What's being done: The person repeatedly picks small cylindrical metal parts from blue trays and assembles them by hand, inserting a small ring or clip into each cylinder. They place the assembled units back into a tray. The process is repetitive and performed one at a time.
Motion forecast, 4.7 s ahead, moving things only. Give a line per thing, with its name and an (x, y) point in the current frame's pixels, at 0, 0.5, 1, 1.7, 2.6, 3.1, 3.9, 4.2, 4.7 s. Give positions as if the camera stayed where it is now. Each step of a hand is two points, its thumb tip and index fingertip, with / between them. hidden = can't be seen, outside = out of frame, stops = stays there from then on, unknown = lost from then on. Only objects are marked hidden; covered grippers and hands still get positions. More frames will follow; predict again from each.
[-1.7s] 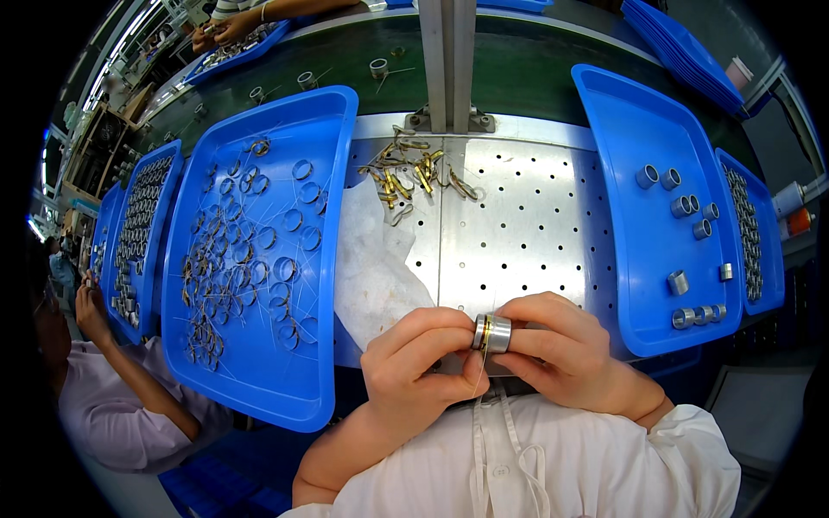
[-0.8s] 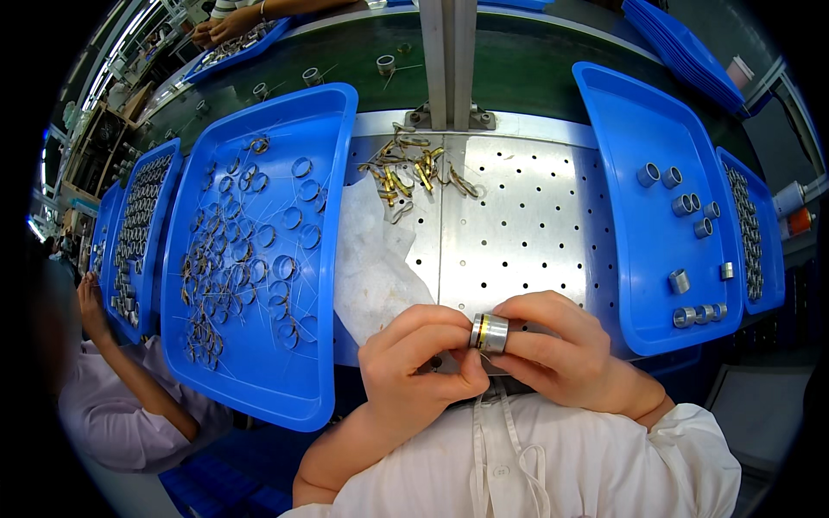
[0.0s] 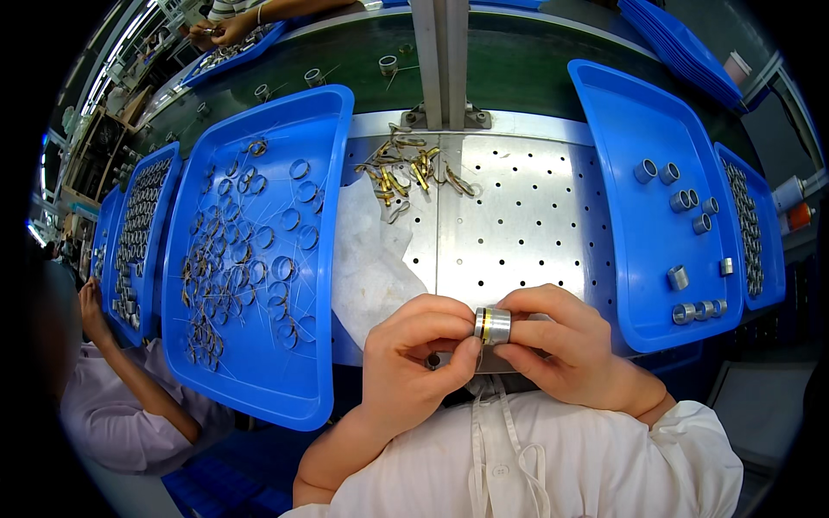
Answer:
left hand: (474, 346)/(477, 330) (470, 338)/(473, 322) (465, 342)/(460, 327) (463, 351)/(460, 335) (468, 346)/(464, 329) stops

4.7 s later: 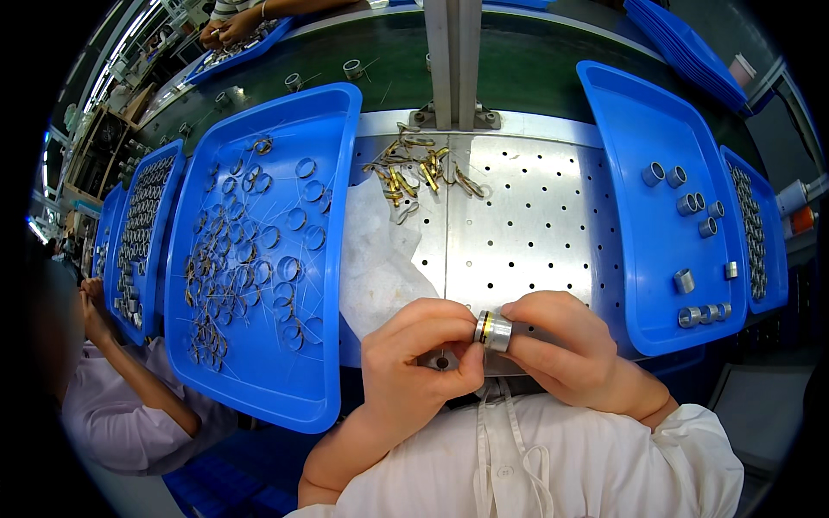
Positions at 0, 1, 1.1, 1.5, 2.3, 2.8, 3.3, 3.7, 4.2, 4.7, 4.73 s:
metal cylinder with brass clip and wire spring: (494, 330) (497, 333) (498, 333) (494, 332) (501, 328) (499, 331) (499, 331) (493, 335) (497, 311) (511, 339) (510, 344)
left hand: (474, 347)/(471, 330) (476, 348)/(472, 335) (477, 348)/(474, 335) (474, 348)/(470, 334) (481, 347)/(477, 330) (478, 347)/(474, 332) (480, 349)/(473, 333) (475, 350)/(470, 337) (480, 334)/(475, 321) (496, 360)/(494, 348) (495, 360)/(494, 348)
right hand: (514, 359)/(514, 336) (504, 359)/(509, 335) (504, 360)/(509, 336) (506, 356)/(513, 334) (505, 357)/(513, 333) (503, 358)/(507, 337) (504, 359)/(508, 335) (501, 362)/(511, 337) (610, 312)/(607, 286) (487, 56)/(477, 53) (486, 55)/(478, 55)

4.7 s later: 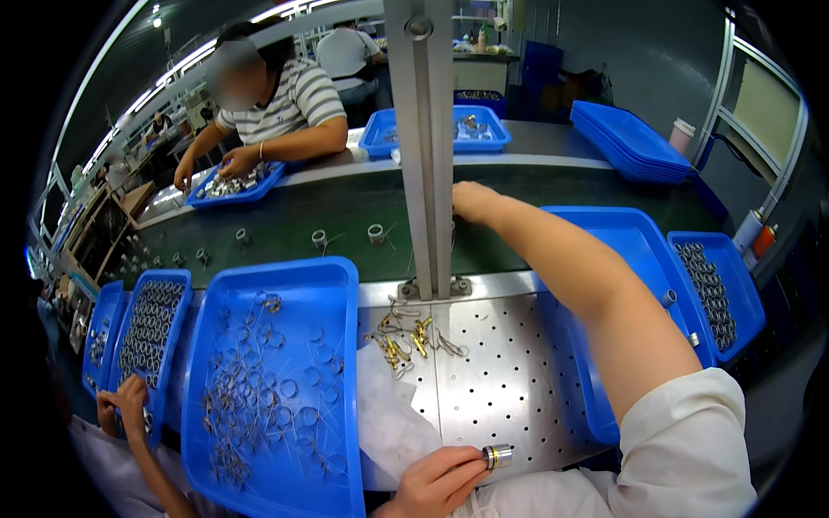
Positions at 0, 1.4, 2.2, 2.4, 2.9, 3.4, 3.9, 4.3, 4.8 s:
metal cylinder with brass clip and wire spring: (497, 456) (501, 457) (462, 464) (457, 458) hidden hidden hidden hidden hidden
small silver metal cylinder: (452, 227) (446, 205) (492, 206) (508, 207) (721, 259) (702, 255) (739, 296) (729, 304) (728, 312)
left hand: (487, 470)/(484, 461) (488, 483)/(489, 471) (457, 479)/(453, 472) (446, 469)/(445, 465) (438, 461)/(436, 456) (431, 458)/(426, 454) (417, 456)/(412, 453) (419, 454)/(415, 449) (433, 459)/(426, 454)
right hand: (456, 208)/(450, 208) (448, 210)/(440, 203) (403, 214)/(396, 206) (515, 208)/(507, 194) (720, 264)/(717, 256) (700, 260)/(696, 255) (737, 296)/(735, 284) (728, 306)/(726, 297) (727, 316)/(725, 306)

